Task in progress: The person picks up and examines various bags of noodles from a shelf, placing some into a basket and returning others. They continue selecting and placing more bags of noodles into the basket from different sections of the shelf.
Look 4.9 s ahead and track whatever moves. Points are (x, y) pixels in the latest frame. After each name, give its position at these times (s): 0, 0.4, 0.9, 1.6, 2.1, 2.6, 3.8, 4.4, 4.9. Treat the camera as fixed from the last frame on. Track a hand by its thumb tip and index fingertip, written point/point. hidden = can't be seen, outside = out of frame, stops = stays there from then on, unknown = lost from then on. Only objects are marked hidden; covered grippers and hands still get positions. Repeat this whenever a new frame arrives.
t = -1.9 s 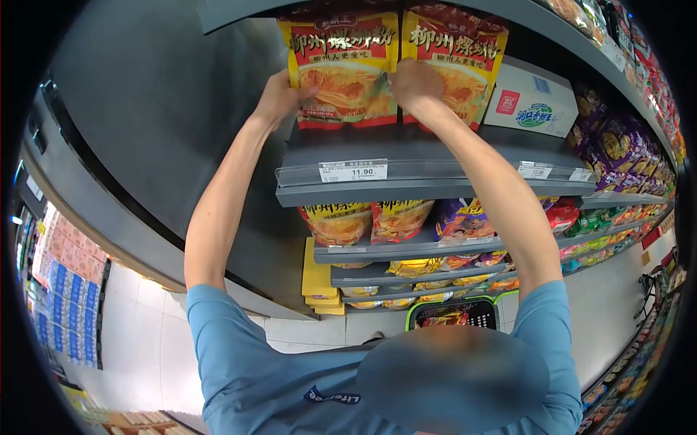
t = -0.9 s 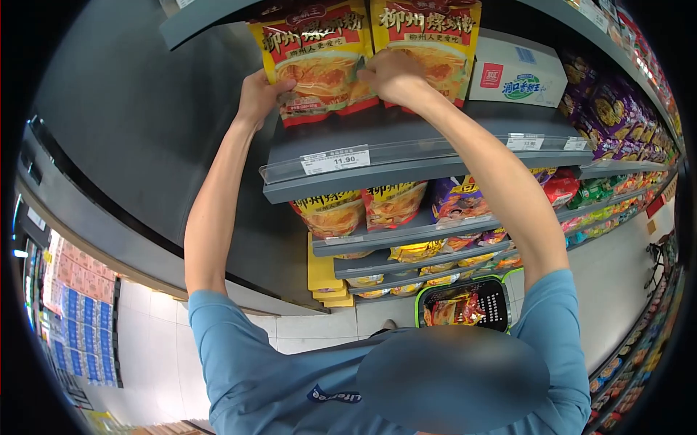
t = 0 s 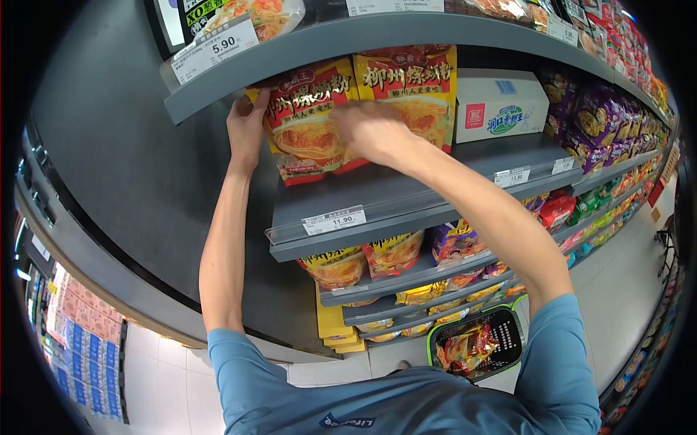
yellow and red noodle bag: (472, 347) (472, 347) (472, 347) (472, 347) (472, 347) (472, 347) (468, 344) (525, 321) (546, 304)
left hand: (267, 93)/(266, 98) (264, 88)/(262, 80) (261, 90)/(258, 84) (253, 91)/(255, 97) (329, 167)/(324, 163) (381, 305)/(378, 302) (409, 396)/(402, 398) (475, 343)/(475, 334) (538, 313)/(544, 297)
right hand: (350, 130)/(340, 120) (310, 63)/(306, 51) (303, 66)/(304, 52) (324, 63)/(319, 52) (375, 168)/(373, 158) (503, 371)/(503, 371) (479, 348)/(480, 350) (550, 323)/(553, 324) (595, 264)/(594, 269)

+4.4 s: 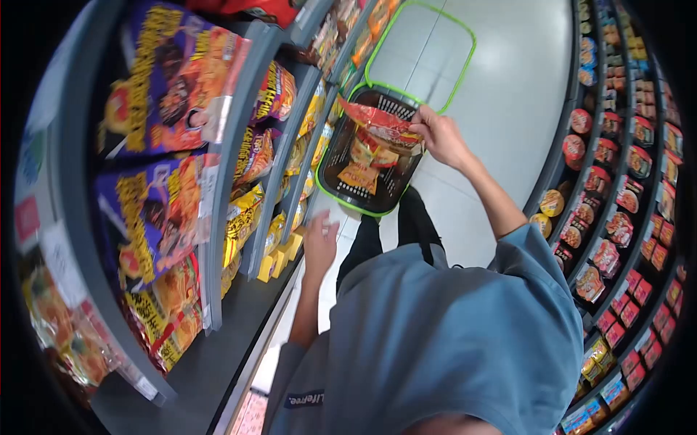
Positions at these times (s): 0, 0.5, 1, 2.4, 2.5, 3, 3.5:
yellow and red noodle bag: (381, 128) (354, 173) (344, 181) (248, 194) (252, 195) (235, 222) (145, 341)
left hand: (337, 226)/(327, 213) (329, 258)/(320, 202) (292, 241)/(302, 228) (224, 308)/(237, 285) (224, 305)/(235, 282) (213, 317)/(226, 294) (190, 421)/(157, 391)
right hand: (419, 124)/(424, 121) (361, 117)/(383, 120) (347, 174)/(334, 145) (335, 208)/(332, 208) (336, 211)/(341, 213) (335, 245)/(340, 239) (216, 415)/(212, 379)

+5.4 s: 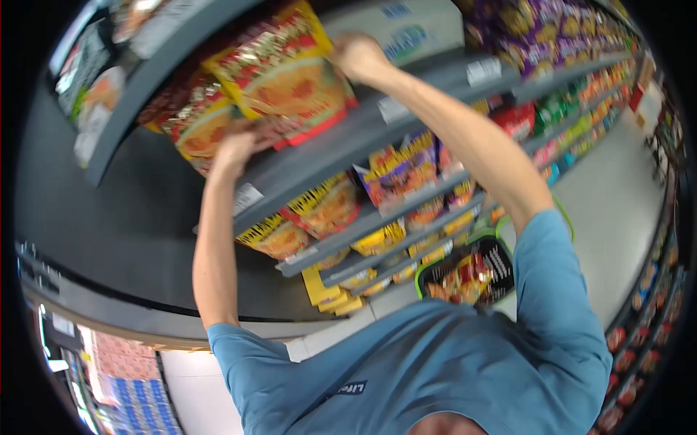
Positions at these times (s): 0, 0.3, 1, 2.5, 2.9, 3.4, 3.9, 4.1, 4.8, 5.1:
yellow and red noodle bag: (285, 78) (290, 94) stops
red-labeled noodle bag with black lettering: (468, 277) (468, 277) (468, 277) (482, 264) (481, 273) (462, 249) (444, 243) (433, 248) (219, 199) (185, 160)
left hand: (261, 130)/(265, 123) (249, 187)/(246, 178) (383, 329)/(379, 333) (393, 324)/(392, 326) (435, 294)/(430, 272) (449, 265)/(450, 254) (405, 216)/(408, 216) (382, 214)/(399, 217) (200, 239)/(202, 220) (164, 187)/(173, 178)
right hand: (328, 58)/(334, 56) (429, 142)/(428, 140) (491, 332)/(490, 335) (482, 279)/(480, 278) (495, 280)/(493, 279) (491, 245)/(485, 240) (462, 260)/(460, 248) (457, 264)/(452, 251) (244, 184)/(250, 180) (190, 149)/(201, 148)

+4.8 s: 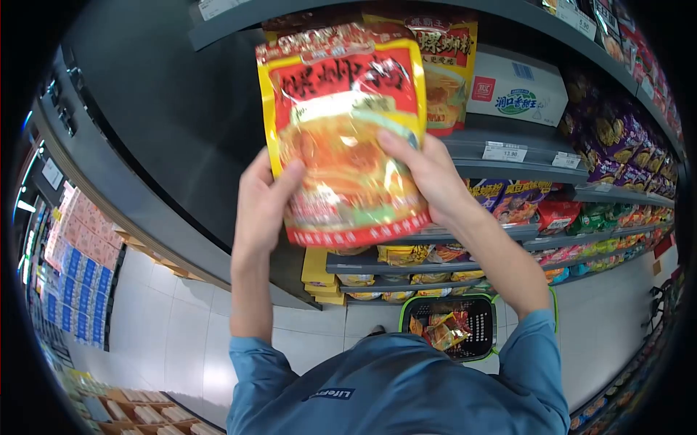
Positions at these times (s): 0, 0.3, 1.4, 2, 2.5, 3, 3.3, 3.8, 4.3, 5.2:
red-labeled noodle bag with black lettering: (346, 137) (312, 84) (310, 75) (338, 93) (338, 93) hidden hidden hidden hidden hidden
yellow and red noodle bag: (446, 332) (446, 332) (446, 332) (446, 332) (446, 332) (446, 332) (446, 333) (439, 337) (445, 334) (471, 319)
left hand: (304, 162)/(307, 146) (270, 95)/(279, 93) (272, 107)/(280, 104) (382, 246)/(381, 237) (423, 341)/(424, 337) (409, 362)/(405, 362) (381, 363)/(377, 364) (369, 368)/(365, 370) (372, 361)/(368, 363) (445, 312)/(444, 300)
right hand: (384, 140)/(375, 139) (331, 77)/(331, 83) (364, 100)/(367, 83) (465, 352)/(464, 353) (445, 369)/(443, 368) (448, 353)/(446, 353) (449, 341)/(451, 343) (449, 340)/(451, 345) (458, 335)/(457, 335) (511, 328)/(505, 322)

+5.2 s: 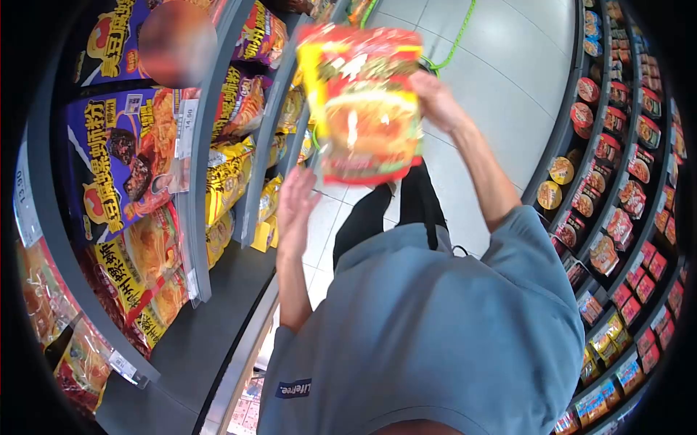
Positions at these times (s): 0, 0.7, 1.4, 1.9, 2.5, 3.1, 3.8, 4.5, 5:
yellow and red noodle bag: (363, 103) (323, 252) (338, 252) (344, 246) (349, 240) (356, 240) (340, 209) (288, 228) (250, 249)
orange noodle bag: (359, 135) (359, 135) (369, 112) (369, 109) (370, 110) (363, 123) stops
left hand: (307, 198)/(296, 170) (308, 269)/(318, 258) (329, 270)/(330, 259) (334, 266)/(335, 257) (339, 258)/(340, 248) (346, 258)/(346, 251) (330, 230)/(335, 224) (251, 331)/(259, 305) (238, 382)/(233, 350)
right hand: (408, 77)/(392, 78) (373, 156)/(371, 153) (382, 112)/(384, 113) (385, 98)/(388, 99) (385, 99)/(388, 100) (373, 125)/(377, 126) (378, 145)/(363, 174) (329, 266)/(303, 253) (297, 324)/(266, 299)

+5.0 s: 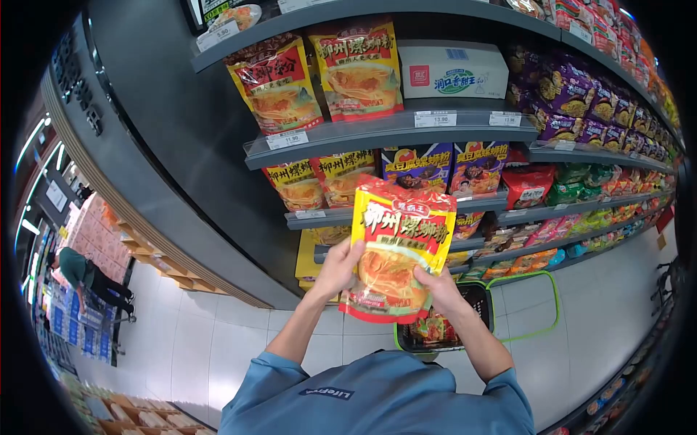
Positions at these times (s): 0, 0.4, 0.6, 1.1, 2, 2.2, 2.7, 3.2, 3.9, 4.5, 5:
yellow and red noodle bag: (396, 251) (363, 246) (347, 213) (324, 98) (328, 74) (331, 73) (332, 81) (331, 78) (329, 79) (331, 80) (339, 78)
left hand: (361, 242)/(371, 241) (321, 268)/(321, 277) (308, 243)/(314, 248) (285, 122)/(297, 131) (302, 95)/(306, 101) (300, 94)/(304, 95) (304, 104)/(304, 108) (300, 106)/(301, 111) (303, 110)/(302, 114) (305, 109)/(302, 115) (309, 110)/(307, 114)
right hand: (414, 270)/(409, 256) (381, 263)/(377, 252) (372, 226)/(367, 214) (342, 99)/(337, 101) (350, 77)/(363, 78) (350, 72)/(368, 76) (363, 85)/(379, 91) (371, 86)/(376, 89) (372, 90)/(382, 92) (373, 90)/(376, 92) (380, 89)/(387, 95)

